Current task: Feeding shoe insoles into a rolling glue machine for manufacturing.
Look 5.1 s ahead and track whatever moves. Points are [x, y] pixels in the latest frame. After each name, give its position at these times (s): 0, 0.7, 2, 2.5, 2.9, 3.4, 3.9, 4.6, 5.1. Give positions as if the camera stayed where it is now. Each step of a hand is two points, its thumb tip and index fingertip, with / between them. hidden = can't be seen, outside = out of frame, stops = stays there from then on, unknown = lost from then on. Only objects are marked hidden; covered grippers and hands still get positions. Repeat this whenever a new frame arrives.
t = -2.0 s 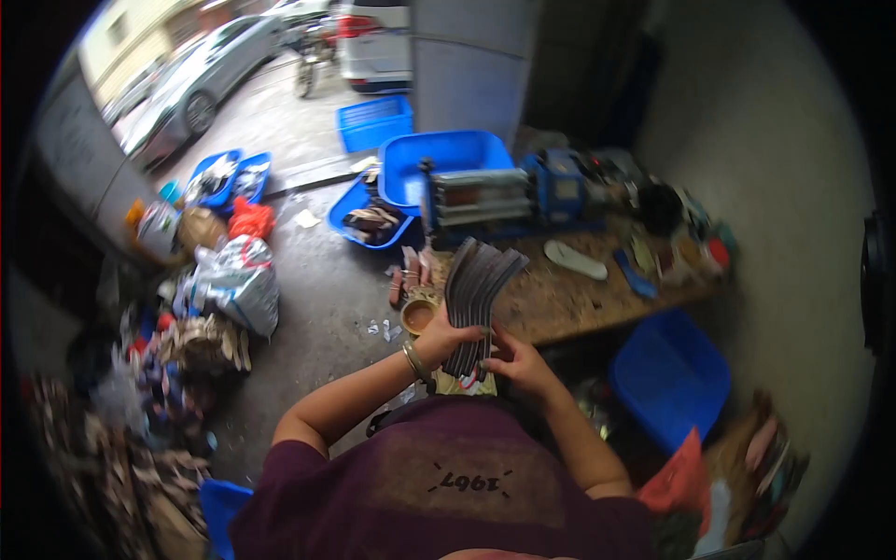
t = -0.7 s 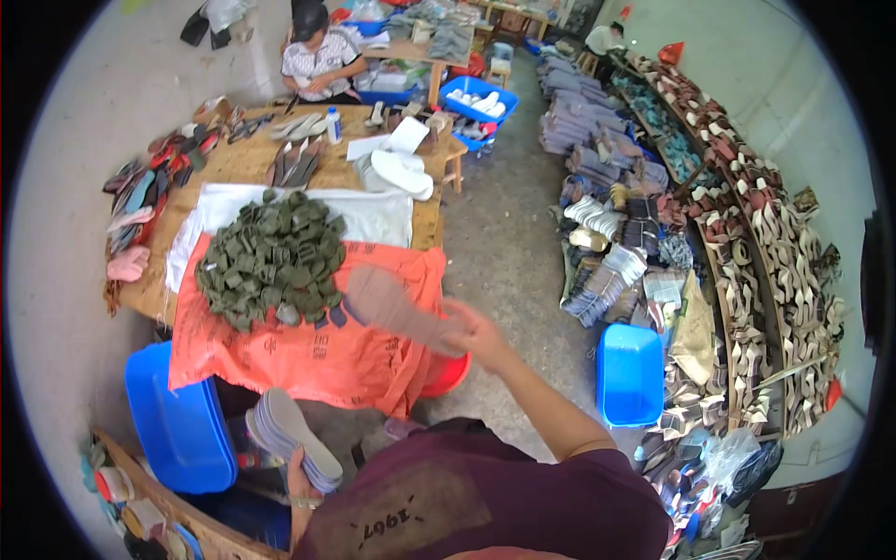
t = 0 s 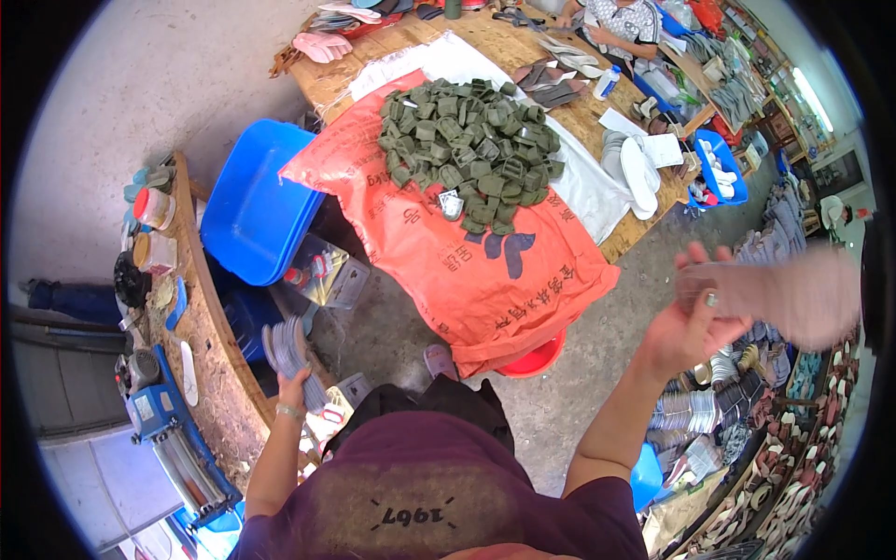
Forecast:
stack of insoles: [291, 358] [310, 376] [317, 334] [345, 329] [412, 209] [344, 351] [361, 309] [495, 253] [277, 366]
white insole: [773, 295] [602, 226] [764, 342] [489, 342] [801, 445] [468, 340] [536, 194] [792, 378] [388, 293]
left hand: [307, 371]/[294, 360] [324, 386]/[306, 371] [329, 351]/[302, 332] [354, 350]/[330, 331] [439, 270]/[433, 223] [357, 356]/[350, 343] [379, 333]/[376, 299] [492, 292]/[498, 273] [287, 373]/[289, 358]
right hand: [699, 288]/[732, 275] [599, 247]/[597, 236] [694, 345]/[718, 330] [487, 392]/[491, 379] [796, 348]/[803, 338] [490, 373]/[492, 347] [555, 239]/[553, 236] [762, 354]/[764, 355] [431, 286]/[423, 268]

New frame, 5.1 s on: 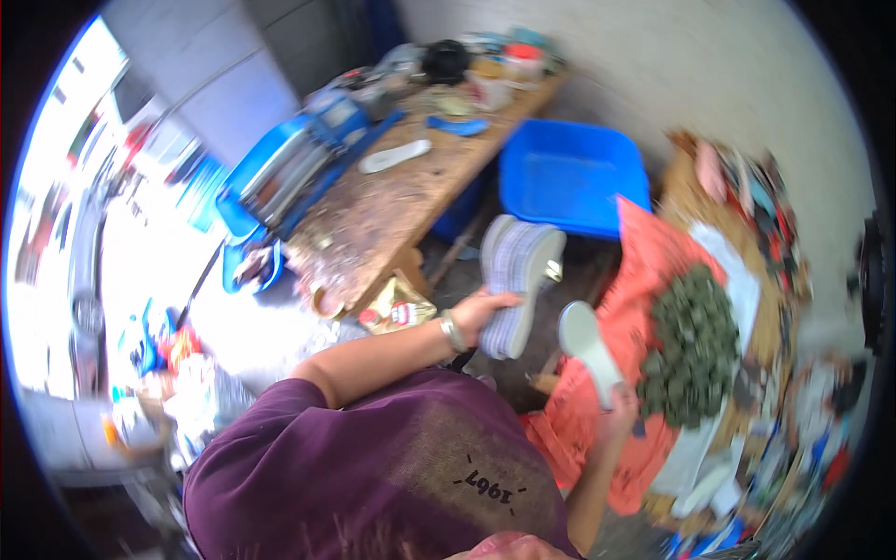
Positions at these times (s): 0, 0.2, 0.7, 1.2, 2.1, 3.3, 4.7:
stack of insoles: [514, 283] [391, 257] [275, 297] [302, 315] [343, 337] [309, 246] [309, 298]
white insole: [592, 353] [593, 214] [325, 187] [311, 161] [302, 158] [395, 195] [395, 197]
left hand: [516, 297]/[522, 290] [394, 276]/[405, 267] [280, 303]/[289, 291] [306, 318]/[314, 307] [349, 335]/[355, 326] [316, 244]/[325, 240] [310, 296]/[321, 291]
right hand: [614, 387]/[621, 373] [596, 276]/[598, 255] [355, 196]/[349, 196] [329, 166]/[325, 170] [285, 142]/[277, 145] [395, 168]/[388, 152] [312, 162]/[320, 164]

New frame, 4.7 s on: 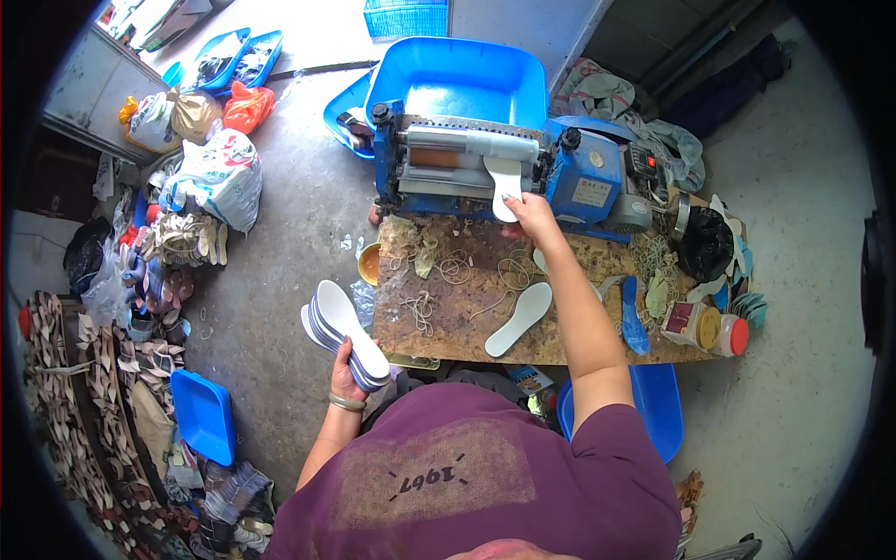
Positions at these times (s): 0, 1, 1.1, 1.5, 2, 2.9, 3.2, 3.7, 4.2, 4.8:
stack of insoles: [344, 333] [344, 360] [347, 350] [386, 330] [408, 340] [338, 347] [342, 333] [344, 343] [339, 372] [349, 325]
white insole: [504, 188] [515, 91] [543, 74] [514, 312] stops
white insole: hidden hidden hidden hidden hidden [511, 217] [507, 191] [507, 164] [509, 118] [581, 260]
left hand: [345, 339]/[362, 334] [342, 367]/[361, 360] [346, 358]/[367, 354] [379, 340]/[400, 335] [405, 341]/[426, 339] [337, 349]/[354, 349] [342, 335]/[360, 334] [345, 345]/[361, 344] [336, 374]/[355, 369] [345, 331]/[364, 330]
right hand: [506, 199]/[509, 204] [534, 57]/[532, 51] [582, 82]/[593, 75] [545, 339]/[551, 334] [409, 417]/[416, 362] [507, 252]/[503, 232] [497, 227]/[495, 207] [515, 114]/[510, 106] [517, 82]/[510, 77] [596, 311]/[607, 299]

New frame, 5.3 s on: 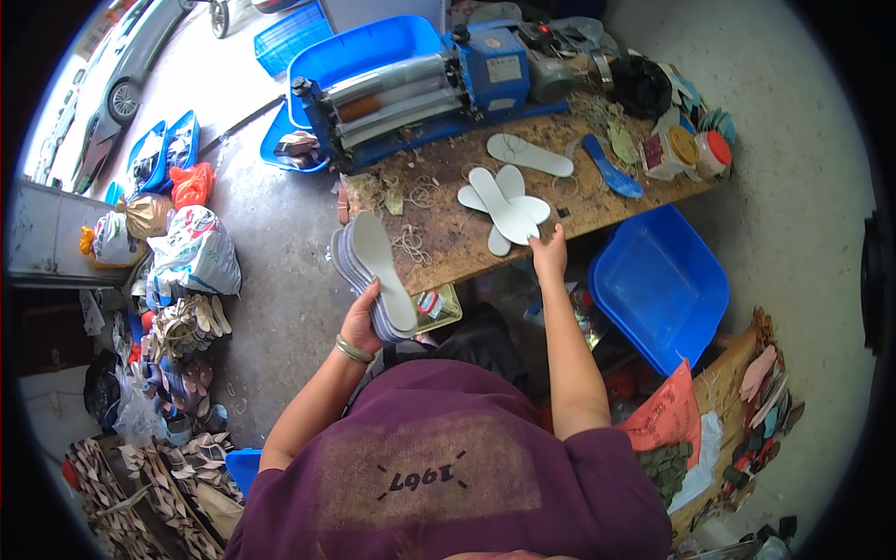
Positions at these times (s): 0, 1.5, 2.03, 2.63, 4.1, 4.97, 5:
stack of insoles: [375, 273] [361, 301] [357, 306] [354, 315] [196, 372] [365, 331] [366, 333]
white insole: hidden [433, 100] [428, 92] [410, 47] hidden [501, 197] [501, 197]
white insole: hidden hidden hidden hidden [350, 230] [431, 100] [430, 100]
left hand: [374, 282]/[391, 279] [357, 296]/[377, 292] [353, 304]/[372, 297] [348, 319]/[373, 307] [195, 362]/[207, 358] [367, 328]/[378, 328] [366, 329]/[376, 330]
right hand: [531, 239]/[559, 225] [442, 128]/[433, 115] [406, 53]/[404, 51] [412, 20]/[403, 21] [391, 257]/[380, 244] [451, 120]/[446, 124] [451, 119]/[446, 124]

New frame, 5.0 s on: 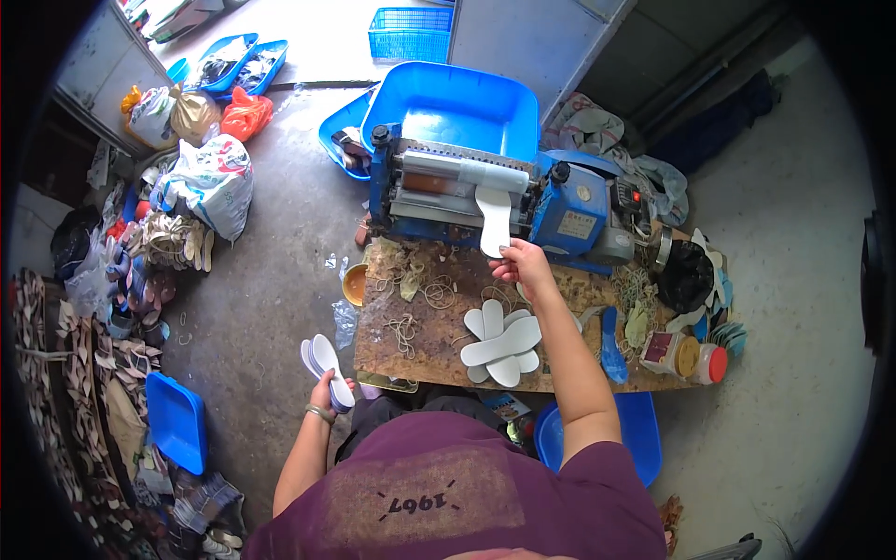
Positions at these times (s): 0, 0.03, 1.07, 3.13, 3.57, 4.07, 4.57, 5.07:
stack of insoles: [328, 371] [327, 373] [312, 382] [270, 358] [232, 423] [297, 462] [174, 426] [336, 400]
white insole: [494, 220] [494, 219] [511, 128] hidden hidden hidden hidden hidden
left hand: [331, 371]/[339, 373] [330, 372]/[337, 374] [307, 381]/[324, 380] [266, 351]/[291, 346] [238, 425]/[254, 413] [296, 465]/[307, 447] [182, 434]/[183, 422] [325, 396]/[339, 391]
right hand: [501, 251]/[494, 250] [501, 250]/[495, 249] [540, 110]/[543, 109] [241, 392]/[225, 361] [266, 467]/[247, 459] [331, 478]/[300, 469] [365, 423]/[346, 405] [356, 415]/[336, 398]

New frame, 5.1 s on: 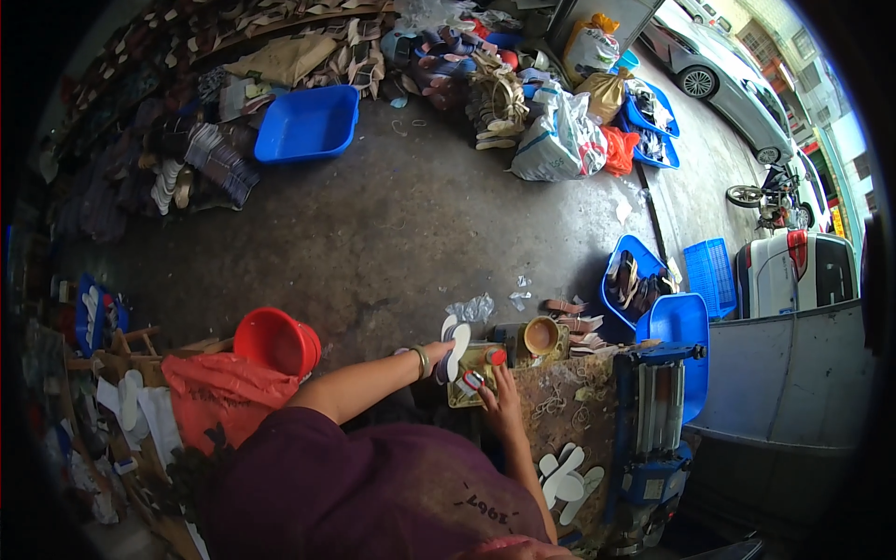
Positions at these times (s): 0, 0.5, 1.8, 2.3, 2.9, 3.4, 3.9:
stack of insoles: [452, 349] [431, 337] [576, 405] [603, 409] [561, 498] [593, 389] [553, 362]
white insole: hidden hidden [590, 437] [607, 424] [547, 508] [620, 474] [652, 438]
left hand: [455, 337]/[462, 349] [422, 330]/[446, 343] [581, 410]/[569, 420] [593, 421]/[589, 426] [551, 491]/[540, 494] [589, 390]/[576, 403] [549, 364]/[540, 387]
right hand: [484, 393]/[497, 371] [436, 403]/[451, 354] [580, 456]/[593, 445] [575, 472]/[578, 463] [522, 501]/[512, 483] [596, 483]/[576, 482] [646, 447]/[625, 447]

